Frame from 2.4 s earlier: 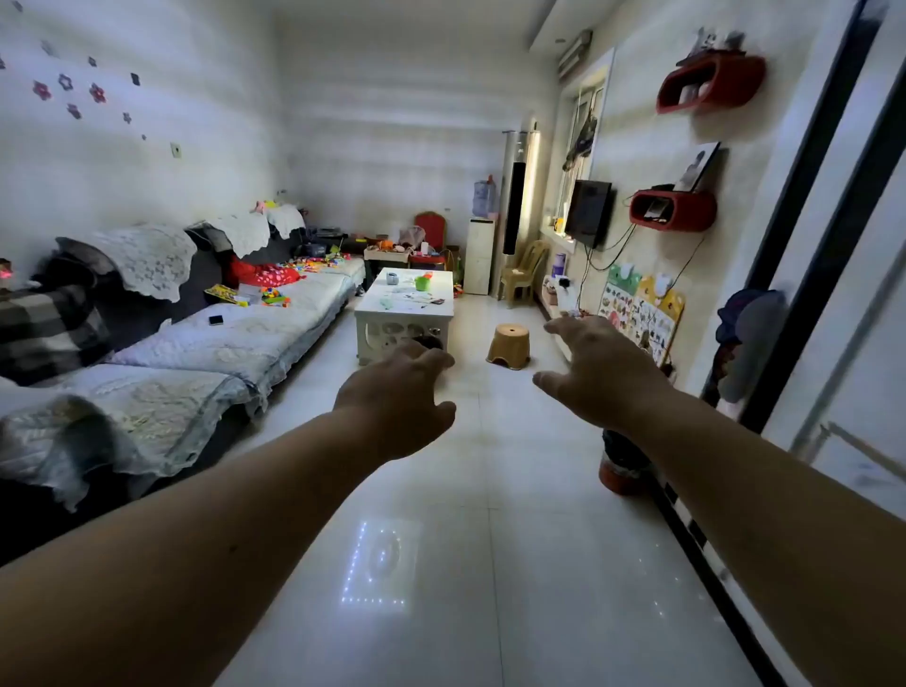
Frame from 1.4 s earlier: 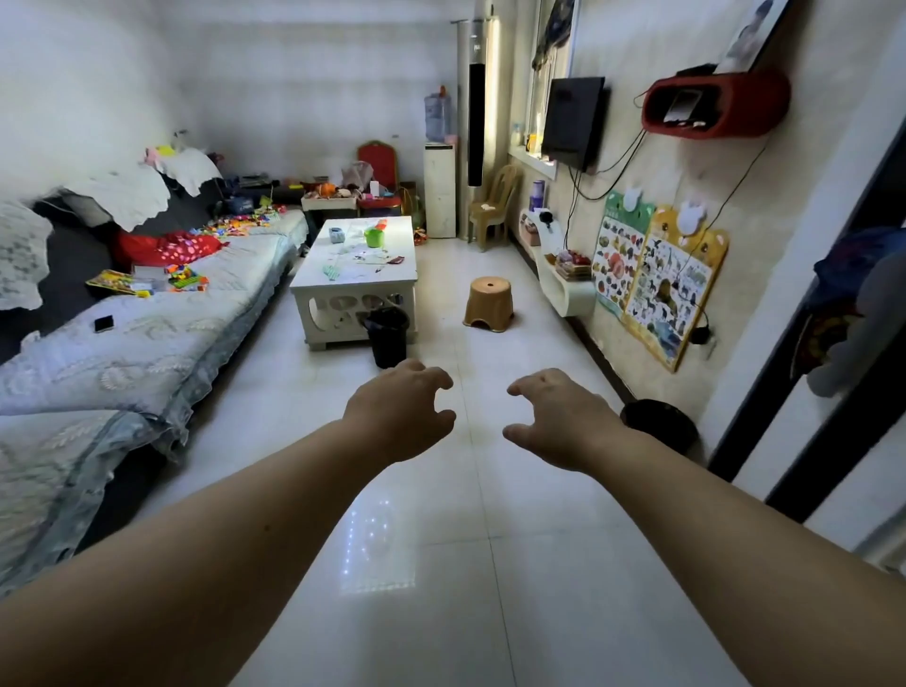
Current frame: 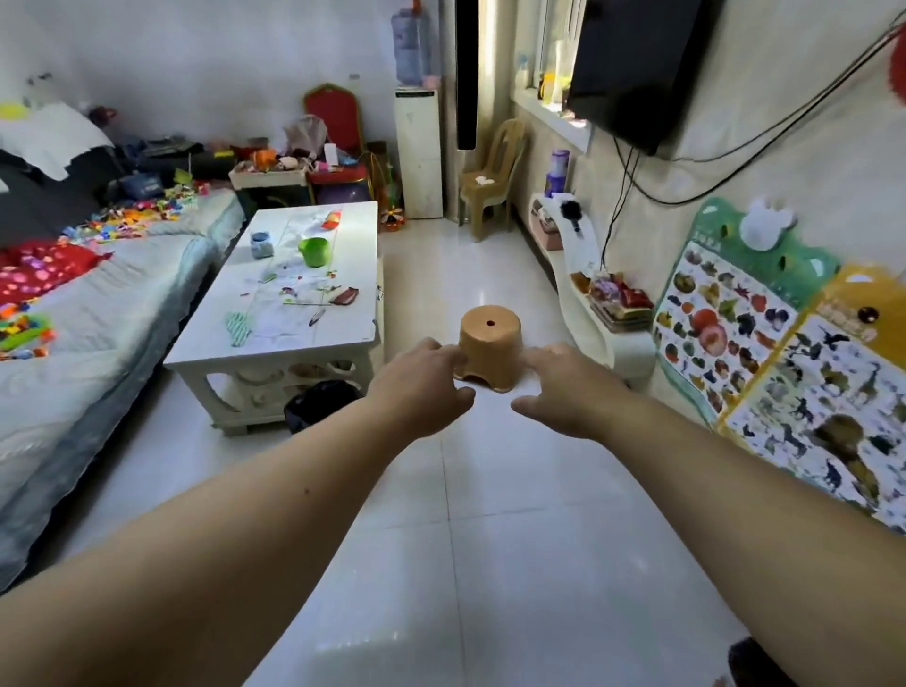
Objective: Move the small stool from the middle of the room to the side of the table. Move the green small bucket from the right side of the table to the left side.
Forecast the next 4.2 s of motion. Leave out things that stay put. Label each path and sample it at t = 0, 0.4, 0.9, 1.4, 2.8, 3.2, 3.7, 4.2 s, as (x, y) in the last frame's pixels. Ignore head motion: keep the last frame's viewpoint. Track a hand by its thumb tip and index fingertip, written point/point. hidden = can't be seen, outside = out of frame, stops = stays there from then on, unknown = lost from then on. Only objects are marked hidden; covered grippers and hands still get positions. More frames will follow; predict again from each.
left hand: (473, 387)/(470, 358) (463, 268)/(459, 253) (462, 203)/(458, 194) (449, 173)/(444, 169) (322, 180)/(308, 182) (322, 232)/(306, 231) (324, 272)/(307, 264) (360, 259)/(343, 248)
right hand: (508, 399)/(511, 364) (483, 281)/(485, 258) (480, 210)/(482, 199) (464, 175)/(461, 172) (328, 180)/(314, 181) (327, 231)/(313, 232) (317, 274)/(301, 266) (354, 258)/(338, 251)

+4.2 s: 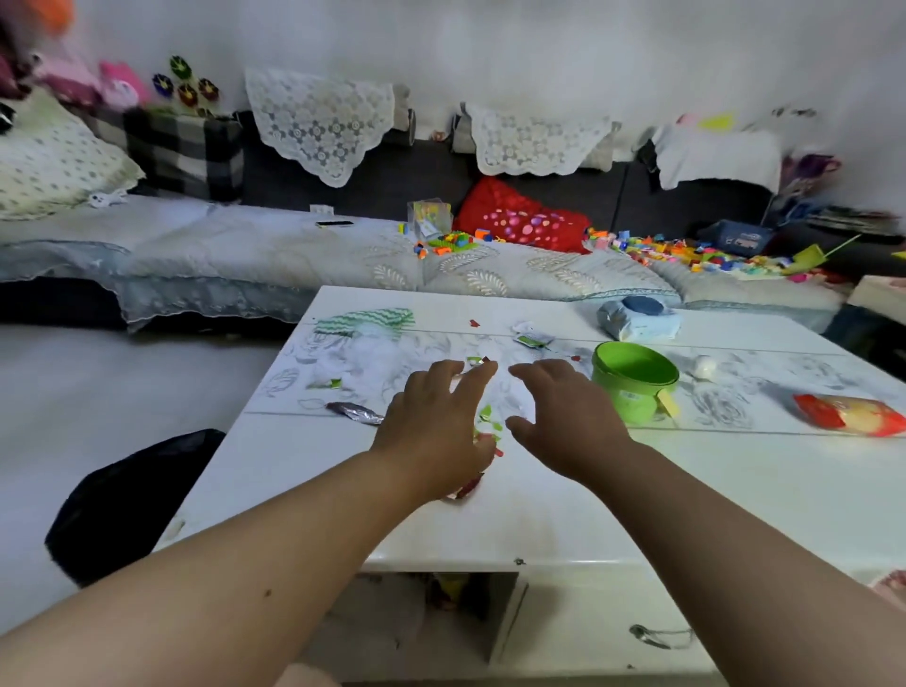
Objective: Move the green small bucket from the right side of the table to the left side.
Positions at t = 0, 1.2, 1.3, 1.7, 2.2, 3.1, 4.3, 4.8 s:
small green bucket: (633, 380) (633, 380) (633, 380) (633, 380) (633, 380) (633, 380) (628, 378) (533, 339)
left hand: (494, 429)/(490, 354) (363, 457)/(315, 412) (363, 462)/(316, 413) (362, 464)/(316, 414) (368, 463)/(319, 419) (390, 482)/(351, 427) (390, 441)/(403, 399) (400, 420)/(400, 385)
right hand: (506, 416)/(508, 361) (498, 483)/(517, 434) (499, 483)/(517, 434) (497, 485)/(515, 435) (494, 486)/(516, 437) (491, 485)/(513, 437) (619, 381)/(609, 371) (540, 345)/(536, 330)

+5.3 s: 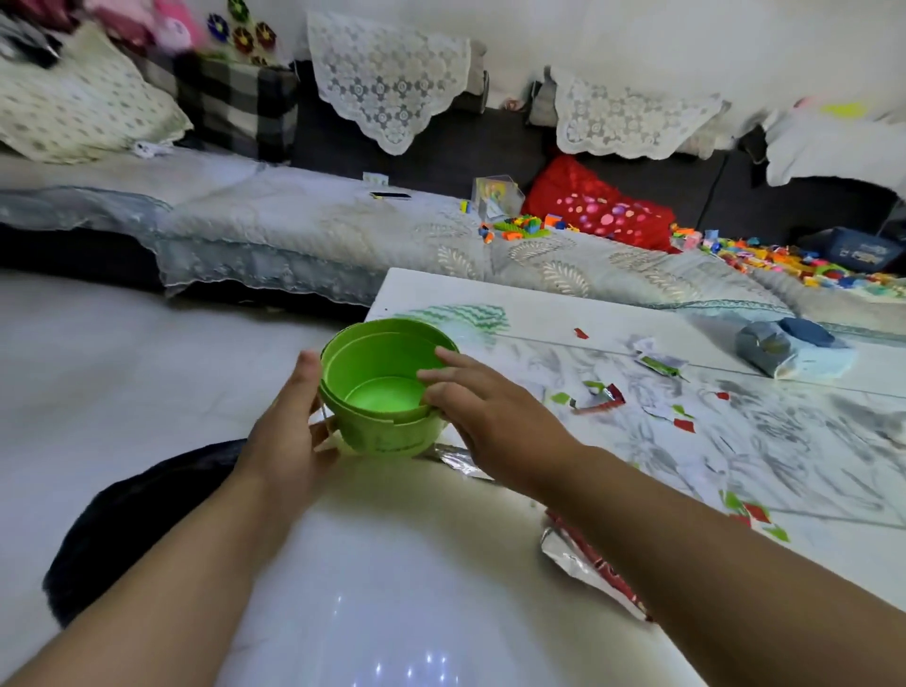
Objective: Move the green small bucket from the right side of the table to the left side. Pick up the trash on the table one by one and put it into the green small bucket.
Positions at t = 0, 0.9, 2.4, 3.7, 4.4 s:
small green bucket: (385, 387) (372, 426) (387, 431) (418, 430) (415, 434)
small silver foil wrapper: (460, 460) (460, 460) (386, 419) (387, 436) hidden
red snack wrapper: (592, 564) (592, 564) (592, 564) (509, 339) (411, 425)
left hand: (312, 350)/(352, 363) (334, 389)/(338, 383) (403, 470)/(339, 387) (426, 470)/(373, 404) (427, 473)/(371, 407)
right hand: (449, 415)/(429, 401) (444, 427)/(432, 429) (394, 399)/(406, 376) (550, 305)/(539, 303) (422, 379)/(434, 345)

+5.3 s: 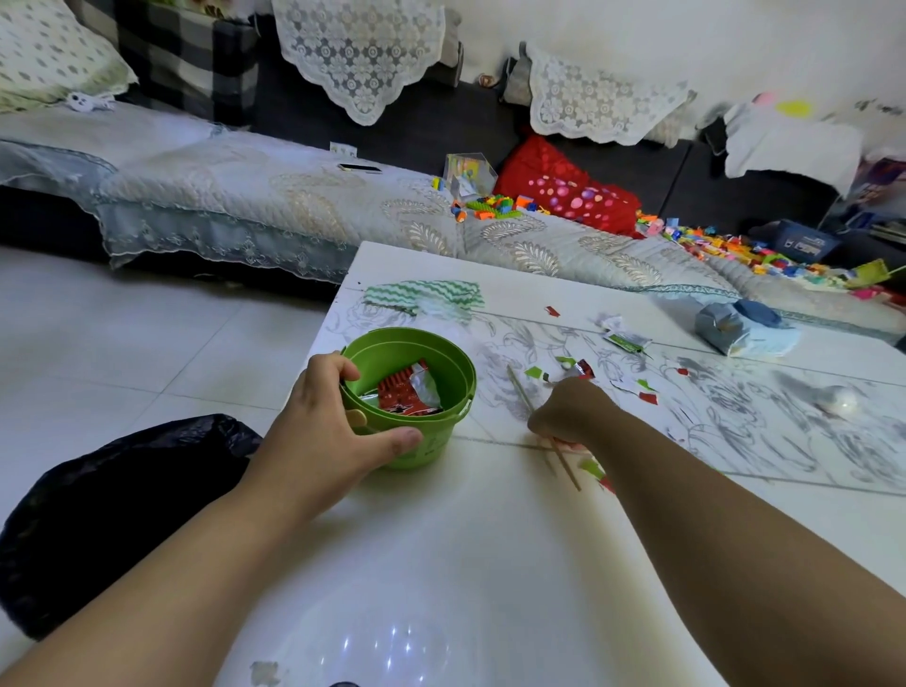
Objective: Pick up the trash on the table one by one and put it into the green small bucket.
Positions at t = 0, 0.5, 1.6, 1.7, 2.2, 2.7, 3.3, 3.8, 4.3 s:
small green bucket: (408, 395) (408, 396) (458, 408) (475, 411) (498, 403) stops
red snack wrapper: (406, 391) (406, 392) (475, 409) (498, 411) (528, 400) (529, 400) (528, 398) (525, 397) (516, 396)
wooden chopstick: (544, 428) (457, 286) (507, 376) (530, 378) (559, 367) (561, 368) (559, 365) (551, 367) (542, 360)
long red wrapper scrap: (623, 493) (623, 493) (623, 493) (623, 493) (615, 483) (609, 460) (598, 441) (572, 344) hidden
left hand: (416, 433)/(359, 372) (418, 433)/(360, 372) (467, 444)/(413, 381) (484, 447)/(432, 384) (507, 439)/(456, 377) stops
right hand: (547, 421)/(552, 424) (447, 292)/(449, 295) (604, 491)/(615, 443) (602, 486)/(617, 442) (600, 483)/(613, 468) (606, 459)/(613, 445) (590, 444)/(602, 435) (565, 350)/(571, 347) (591, 373)/(592, 371)

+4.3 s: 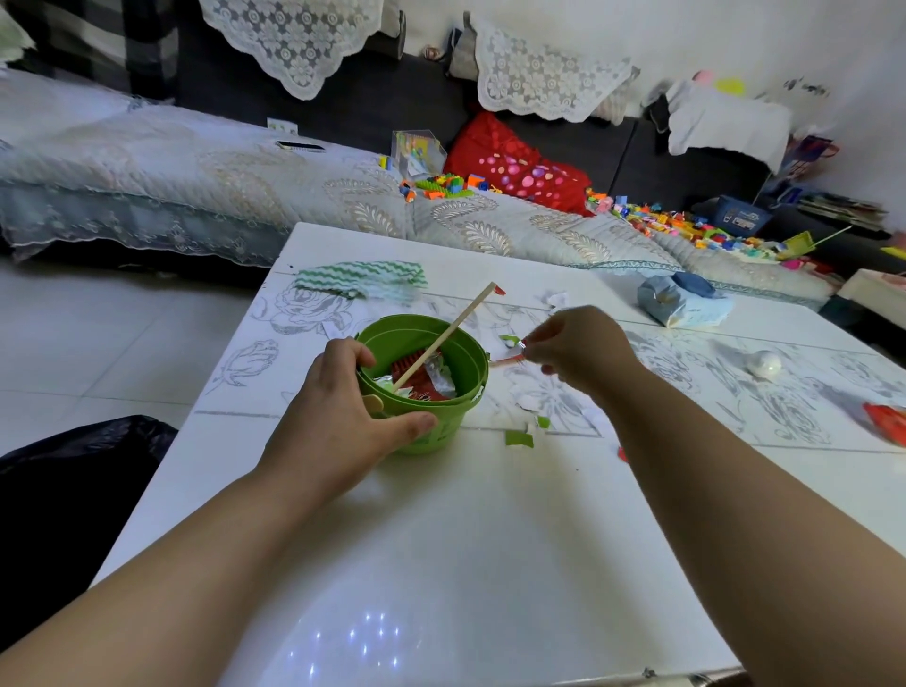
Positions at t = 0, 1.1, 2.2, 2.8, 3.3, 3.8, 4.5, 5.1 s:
small green bucket: (420, 381) (420, 381) (420, 381) (419, 382) (423, 381) (458, 385) (480, 391) (481, 390)
red snack wrapper: (423, 377) (421, 374) (419, 374) (420, 374) (417, 370) (461, 378) (486, 383) (484, 385)
wooden chopstick: (443, 336) (444, 336) (444, 336) (444, 337) (445, 340) (485, 341) (509, 348) (507, 348)
green paper scrap: (518, 438) (518, 438) hidden hidden (433, 380) hidden hidden hidden
small red wrapper scrap: hidden hidden hidden hidden hidden (629, 456) (623, 453) (582, 423)
white paper scrap: hidden hidden hidden hidden hidden (602, 416) (602, 416) (570, 391)
left hand: (431, 418)/(376, 358) (429, 416)/(374, 357) (434, 414)/(376, 358) (433, 414)/(375, 356) (436, 415)/(381, 358) (470, 421)/(415, 362) (490, 426)/(440, 369) (490, 429)/(440, 370)
right hand: (526, 349)/(528, 348) (501, 394)/(519, 396) (511, 441)/(536, 436) (516, 437)/(526, 431) (446, 331)/(453, 320) (628, 438)/(642, 436) (613, 445)/(625, 448) (573, 416)/(593, 420)

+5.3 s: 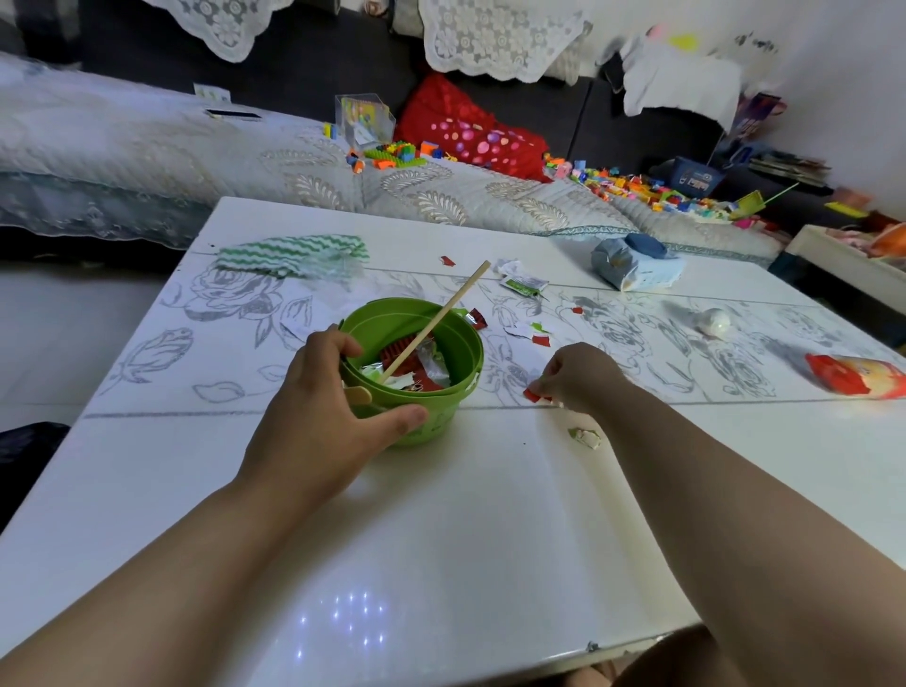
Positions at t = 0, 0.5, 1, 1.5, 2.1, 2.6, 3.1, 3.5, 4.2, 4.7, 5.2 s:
wooden chopstick: (436, 320) (411, 349) (437, 324) (439, 323) (437, 323) (410, 354) (444, 320) (448, 320) (442, 316) (442, 313) (434, 318)
small red wrapper scrap: (532, 395) (536, 372) (541, 343) (588, 429) (521, 375) (445, 314) (396, 381) (395, 381) hidden hidden hidden
white paper scrap: (491, 353) (441, 323) hidden hidden hidden hidden hidden hidden hidden hidden hidden
tiny white paper scrap: (645, 428) (645, 428) (645, 428) (645, 428) (645, 428) (645, 428) (645, 428) hidden hidden hidden (490, 274)
left hand: (422, 410)/(363, 349) (426, 413)/(366, 350) (425, 413)/(363, 350) (422, 412)/(363, 351) (424, 413)/(365, 352) (427, 417)/(367, 352) (427, 416)/(365, 343) (425, 418)/(361, 321) stops
right hand: (524, 388)/(545, 391) (431, 314)/(446, 299) (548, 333)/(552, 353) (582, 446)/(593, 447) (557, 409)/(565, 401) (422, 334)/(425, 312) (608, 386)/(613, 373) (637, 434)/(658, 437) (556, 372)/(568, 382) (572, 355)/(586, 366) (474, 287)/(473, 282)

